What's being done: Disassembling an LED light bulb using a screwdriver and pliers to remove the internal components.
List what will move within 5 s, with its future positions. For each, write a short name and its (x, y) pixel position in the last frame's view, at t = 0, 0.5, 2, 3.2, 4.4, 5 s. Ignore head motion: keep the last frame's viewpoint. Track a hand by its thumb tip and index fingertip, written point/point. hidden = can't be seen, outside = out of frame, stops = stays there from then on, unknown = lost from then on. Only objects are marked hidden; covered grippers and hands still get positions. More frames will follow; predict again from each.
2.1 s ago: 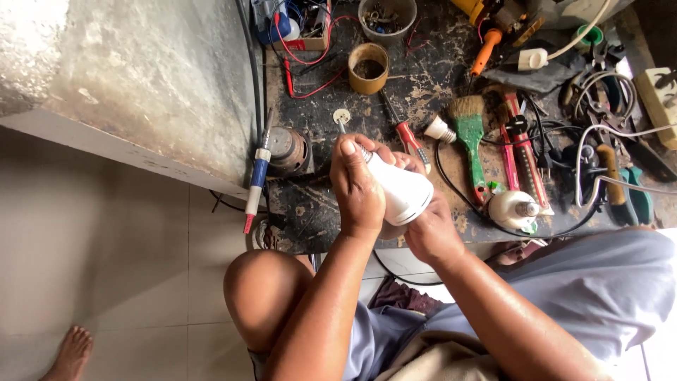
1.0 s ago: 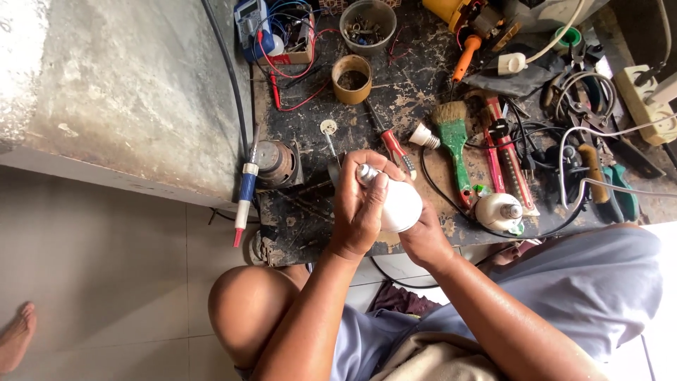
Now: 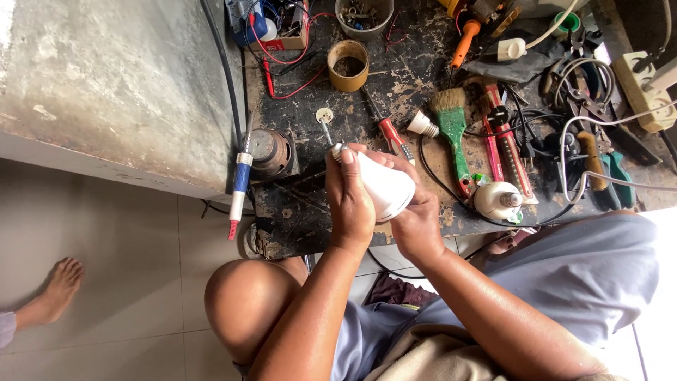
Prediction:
white LED bulb housing: (383, 186) (378, 181) (351, 173) (343, 169) stops
left hand: (340, 154)/(365, 150) (333, 149)/(360, 145) (311, 149)/(331, 150) (307, 148)/(326, 151) stops
right hand: (366, 196)/(373, 170) (364, 187)/(366, 169) (356, 197)/(360, 201) (349, 180)/(368, 174) (364, 165)/(364, 163) (358, 184)/(362, 174)

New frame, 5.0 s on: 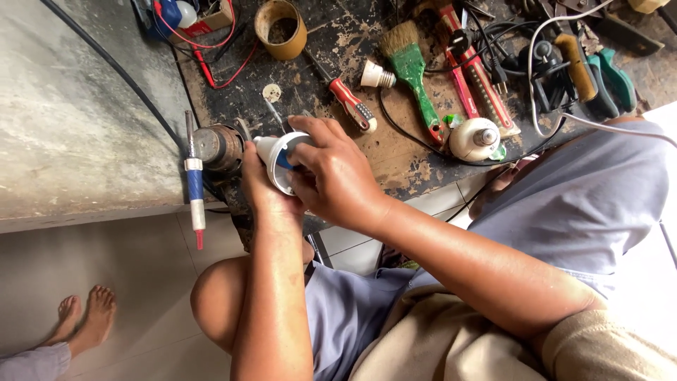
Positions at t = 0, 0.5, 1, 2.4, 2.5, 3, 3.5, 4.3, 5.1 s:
white LED bulb housing: (279, 160) (278, 158) (281, 158) (312, 156) (313, 153) (312, 151) (318, 152) (307, 150) (302, 152)
left hand: (248, 145)/(267, 143) (251, 142)/(271, 139) (234, 136)/(266, 133) (249, 130)/(277, 127) (250, 128)/(277, 127) (257, 127)/(287, 134) (265, 127)/(294, 135) (250, 131)/(276, 133) (236, 140)/(265, 129)
right hand: (295, 176)/(295, 166) (277, 181)/(285, 173) (293, 181)/(297, 159) (311, 154)/(300, 142) (318, 152)/(306, 143) (333, 154)/(336, 134) (339, 153)/(315, 137) (312, 157)/(307, 139) (297, 166)/(294, 142)

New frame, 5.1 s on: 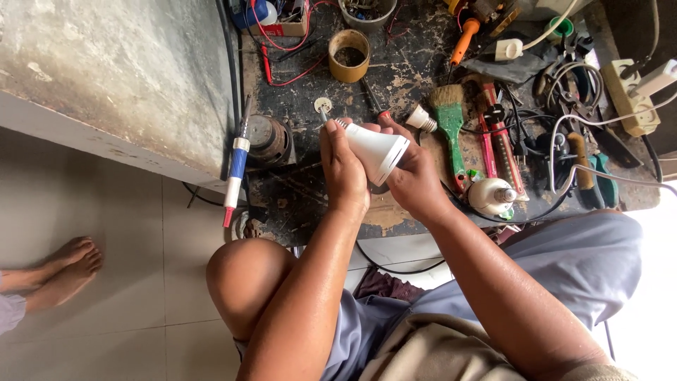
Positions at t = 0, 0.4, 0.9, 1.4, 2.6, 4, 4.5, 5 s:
white LED bulb housing: (378, 150) (379, 152) (383, 152) (378, 149) (353, 148) (352, 148) (353, 149) (361, 144)
blue cylindrical battery: hidden hidden hidden hidden (381, 185) (384, 187) (384, 186) (396, 179)
left hand: (327, 121)/(351, 121) (331, 119)/(353, 124) (335, 113)/(360, 117) (327, 115)/(357, 120) (310, 114)/(337, 115) (316, 118)/(340, 118) (314, 117)/(338, 115) (314, 108)/(335, 114)
right hand: (367, 162)/(369, 140) (360, 160)/(367, 138) (365, 161)/(369, 140) (377, 175)/(371, 172) (381, 203)/(386, 192) (380, 200)/(393, 202) (383, 197)/(391, 201) (402, 172)/(390, 194)

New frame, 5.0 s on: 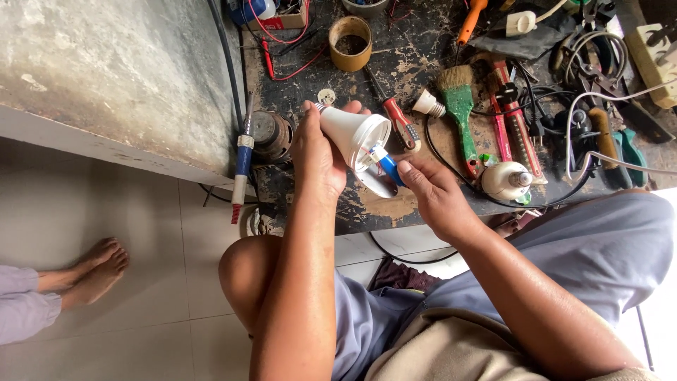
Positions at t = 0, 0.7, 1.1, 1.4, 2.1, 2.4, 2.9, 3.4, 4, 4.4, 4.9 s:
white LED bulb housing: (354, 134) (391, 125) (406, 118) (399, 115) (383, 116) (382, 115) hidden hidden hidden (374, 105) (394, 115)
round white LED circuit board: (378, 180) (406, 162) (415, 156) (408, 150) (394, 137) (390, 136) (390, 131) (393, 133) (394, 134) (398, 137) (392, 136)
left hand: (304, 102)/(326, 106) (364, 113)/(349, 102) (399, 134)/(395, 115) (410, 139)/(397, 125) (390, 136)/(375, 122) (384, 135)/(376, 124) (388, 135)/(376, 111) (391, 137)/(380, 109) (390, 139)/(382, 110) (395, 141)/(389, 109) (389, 138)/(384, 115)
right hand: (395, 159)/(385, 182) (438, 144)/(414, 153) (444, 144)/(428, 147) (451, 141)/(443, 132) (399, 162)/(404, 166) (391, 161)/(399, 170) (400, 157)/(404, 163) (399, 158)/(407, 163) (397, 159)/(405, 165) (397, 161)/(402, 165) (394, 162)/(399, 168)

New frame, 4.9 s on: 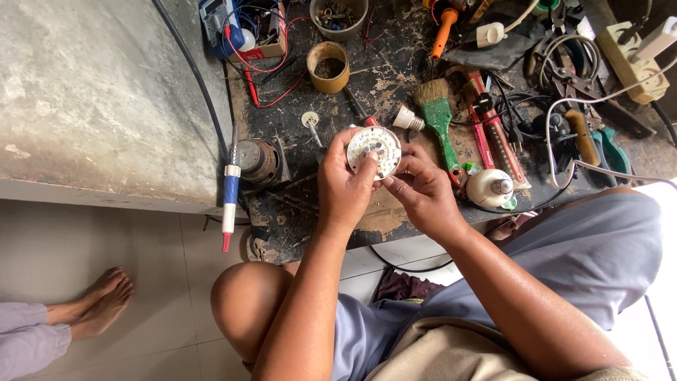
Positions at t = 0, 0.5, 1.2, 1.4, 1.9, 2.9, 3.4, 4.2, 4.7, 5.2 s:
white LED bulb housing: (374, 133) (394, 141) hidden hidden hidden hidden hidden (376, 134) (352, 153) (328, 199)
round white LED circuit board: (373, 153) (372, 158) (380, 149) (379, 148) (378, 146) (374, 147) (373, 146) (351, 137) (318, 141) (295, 199)
blue cylindrical battery: hidden hidden hidden hidden hidden hidden hidden (381, 136) (356, 132) (325, 184)
white charger cable: (555, 104) (555, 104) (555, 104) (555, 104) (555, 104) (555, 104) (555, 104) (555, 104) (566, 113) (606, 103)
left hand: (371, 155)/(364, 133) (371, 155)/(366, 130) (380, 161)/(367, 120) (379, 160)/(367, 118) (378, 158)/(362, 124) (376, 160)/(359, 124) (372, 160)/(361, 126) (350, 152)/(329, 120) (326, 155)/(292, 126) (304, 214)/(268, 192)
right hand: (377, 178)/(383, 184) (382, 183)/(391, 188) (390, 172)/(396, 174) (386, 175)/(391, 176) (388, 173)/(394, 178) (395, 162)/(408, 160) (387, 165)/(391, 162) (393, 169)/(391, 166) (571, 119)/(576, 114) (653, 132)/(661, 116)

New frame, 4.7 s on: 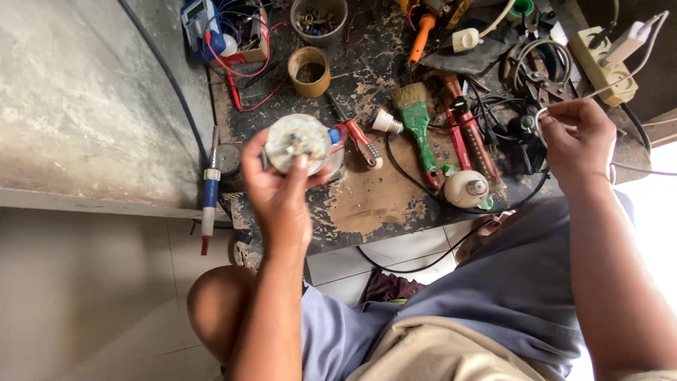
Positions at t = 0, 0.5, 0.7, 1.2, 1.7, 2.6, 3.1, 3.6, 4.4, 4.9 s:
white LED bulb housing: (331, 157) (310, 203) (332, 233) (345, 202) (300, 206) (300, 213) (299, 210) (298, 210) (301, 209) (290, 212)
round white LED circuit board: (297, 145) (276, 203) (305, 227) (328, 207) (327, 204) (332, 202) (330, 204) (329, 204) (332, 201) (324, 204)
blue cylindrical battery: (334, 135) (306, 187) (329, 213) (348, 196) hidden hidden hidden hidden hidden hidden
teal-handled pliers: (582, 152) (582, 152) (582, 152) (572, 140) (610, 128) (574, 161) (607, 159) hidden hidden (374, 217)
white charger cable: (541, 114) (579, 103) (587, 109) (584, 114) (584, 114) (565, 144) (588, 119) (596, 124) (607, 132) (520, 137)
left hand: (304, 159)/(271, 131) (286, 218)/(248, 197) (312, 238)/(283, 225) (332, 219)/(307, 205) (329, 215)/(311, 204) (336, 211)/(318, 203) (335, 212)/(316, 201) (332, 210)/(314, 201) (333, 209)/(318, 200) (328, 210)/(308, 202)
right hand: (547, 119)/(551, 115) (626, 131)/(632, 115) (615, 142)/(615, 131) (578, 154)/(584, 144) (621, 141)/(622, 151) (570, 153)/(572, 146) (610, 189)/(607, 180) outside/(674, 191) (624, 184)/(620, 177) (399, 230)/(396, 228)

